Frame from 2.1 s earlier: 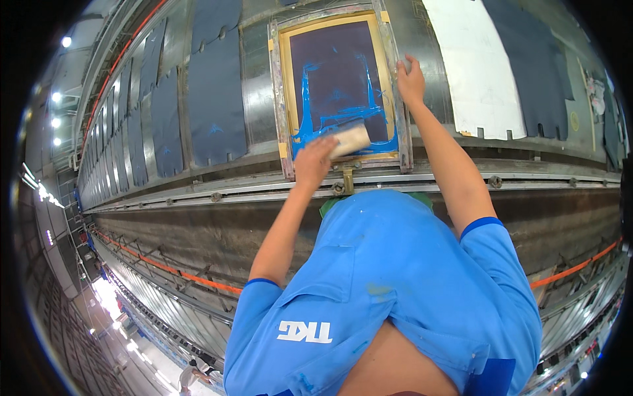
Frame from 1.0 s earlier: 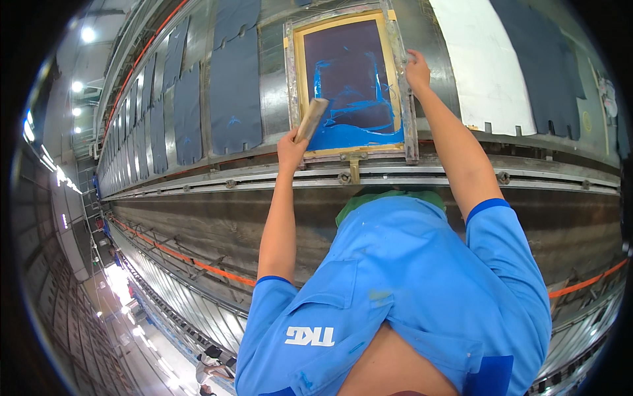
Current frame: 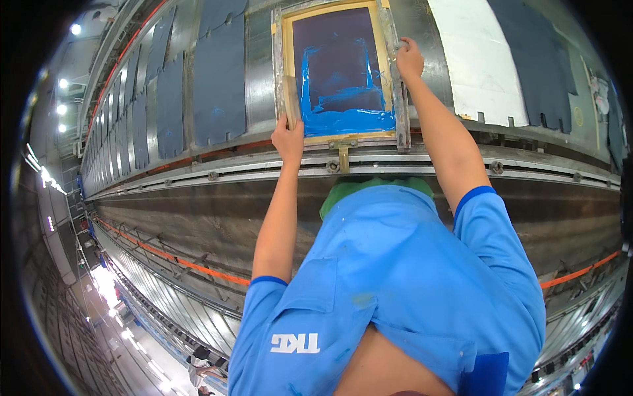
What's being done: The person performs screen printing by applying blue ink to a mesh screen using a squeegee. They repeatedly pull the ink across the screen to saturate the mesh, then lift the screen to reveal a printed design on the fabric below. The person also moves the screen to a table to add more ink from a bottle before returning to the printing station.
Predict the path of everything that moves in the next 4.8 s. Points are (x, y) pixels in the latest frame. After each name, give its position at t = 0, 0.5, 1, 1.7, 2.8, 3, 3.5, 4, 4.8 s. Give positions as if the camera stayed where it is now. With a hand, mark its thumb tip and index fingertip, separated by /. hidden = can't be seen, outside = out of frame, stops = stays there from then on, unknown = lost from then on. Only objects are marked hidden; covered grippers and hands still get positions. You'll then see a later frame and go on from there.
framed mesh printing screen: (339, 69) (338, 74) (327, 69) (327, 69) (327, 69) (327, 69) (339, 80) (341, 76) (442, 75)
wooden squeegee with blue blade: (292, 103) (330, 104) (335, 86) (344, 128) (343, 133) (343, 135) (347, 136) (351, 136) (441, 152)
left hand: (301, 123)/(293, 119) (315, 112)/(318, 100) (317, 89)/(328, 78) (321, 140)/(334, 121) (321, 140)/(329, 126) (322, 142)/(328, 129) (322, 150)/(331, 131) (329, 153)/(338, 132) (428, 161)/(434, 149)
right hand: (403, 47)/(402, 39) (406, 54)/(407, 46) (353, 50)/(356, 33) (371, 135)/(362, 117) (371, 142)/(363, 122) (371, 145)/(363, 123) (407, 50)/(413, 46) (413, 42)/(417, 43) (543, 89)/(541, 88)

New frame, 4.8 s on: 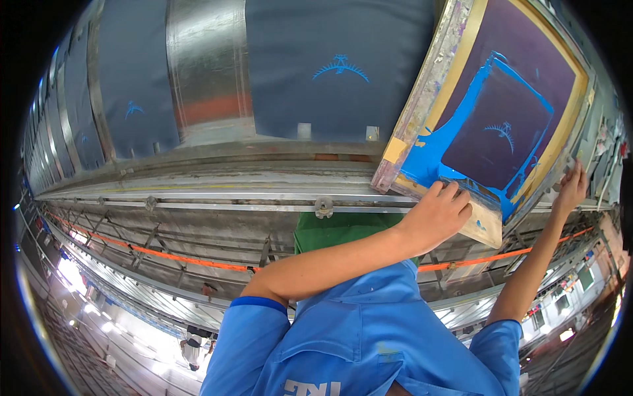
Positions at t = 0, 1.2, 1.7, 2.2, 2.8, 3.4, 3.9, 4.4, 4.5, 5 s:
framed mesh printing screen: (504, 111) (468, 90) (346, 52) (345, 54) (354, 55) stops
wooden squeegee with blue blade: (470, 215) (465, 201) (353, 159) (329, 110) (350, 19) (346, 144) (363, 16) (345, 152) (347, 165) (332, 187)
left hand: (452, 219)/(462, 205) (436, 209)/(450, 193) (319, 174)/(332, 151) (305, 142)/(298, 119) (307, 37)/(318, 16) (302, 148)/(324, 128) (315, 27)/(332, 5) (302, 163)/(323, 141) (302, 174)/(324, 154) (295, 205)/(308, 186)
right hand: (579, 165)/(575, 157) (563, 111)/(559, 104) (478, 45)/(472, 38) (466, 40)/(460, 34) (392, 30)/(395, 10) (386, 161)/(384, 138) (407, 38)/(403, 16) (383, 174)/(382, 152) (383, 184)/(382, 165) (405, 188)/(416, 160)

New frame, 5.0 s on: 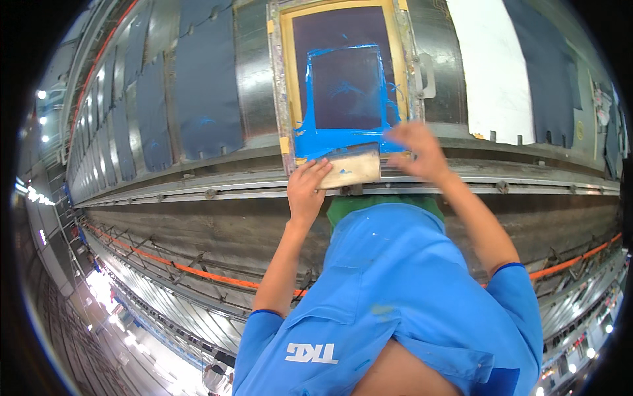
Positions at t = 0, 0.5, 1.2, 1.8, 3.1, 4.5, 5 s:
framed mesh printing screen: (345, 78) (348, 73) outside (76, 313) (63, 303) (206, 36) (329, 62)
wooden squeegee with blue blade: (345, 167) (272, 112) hidden hidden hidden hidden hidden
left hand: (320, 183)/(327, 164) (261, 120)/(267, 121) unknown
right hand: (392, 154)/(394, 132) (422, 52)/(419, 49) (263, 249)/(308, 11) outside (331, 341)/(313, 331) (351, 335)/(291, 276) (406, 250)/(395, 213)

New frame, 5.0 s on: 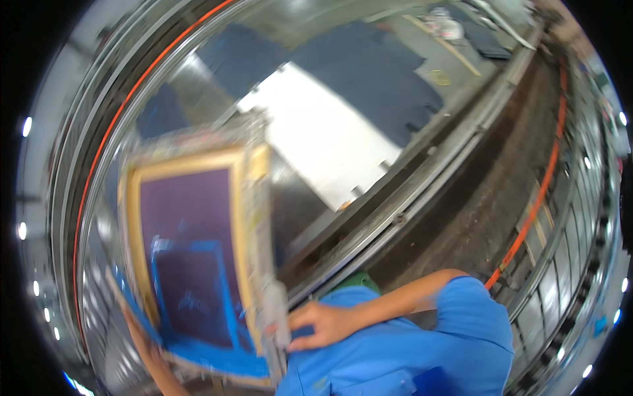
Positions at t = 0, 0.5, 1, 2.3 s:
framed mesh printing screen: (196, 262) (235, 277) (225, 299) (163, 330)
wooden squeegee with blue blade: hidden (151, 281) (160, 307) (159, 374)
left hand: (124, 311)/(133, 303) (123, 275)/(141, 270) (115, 292)/(131, 279) (158, 379)/(167, 363)
right hand: (296, 351)/(269, 334) (369, 342)/(346, 335) (376, 335)/(354, 328) (91, 277)/(81, 241)

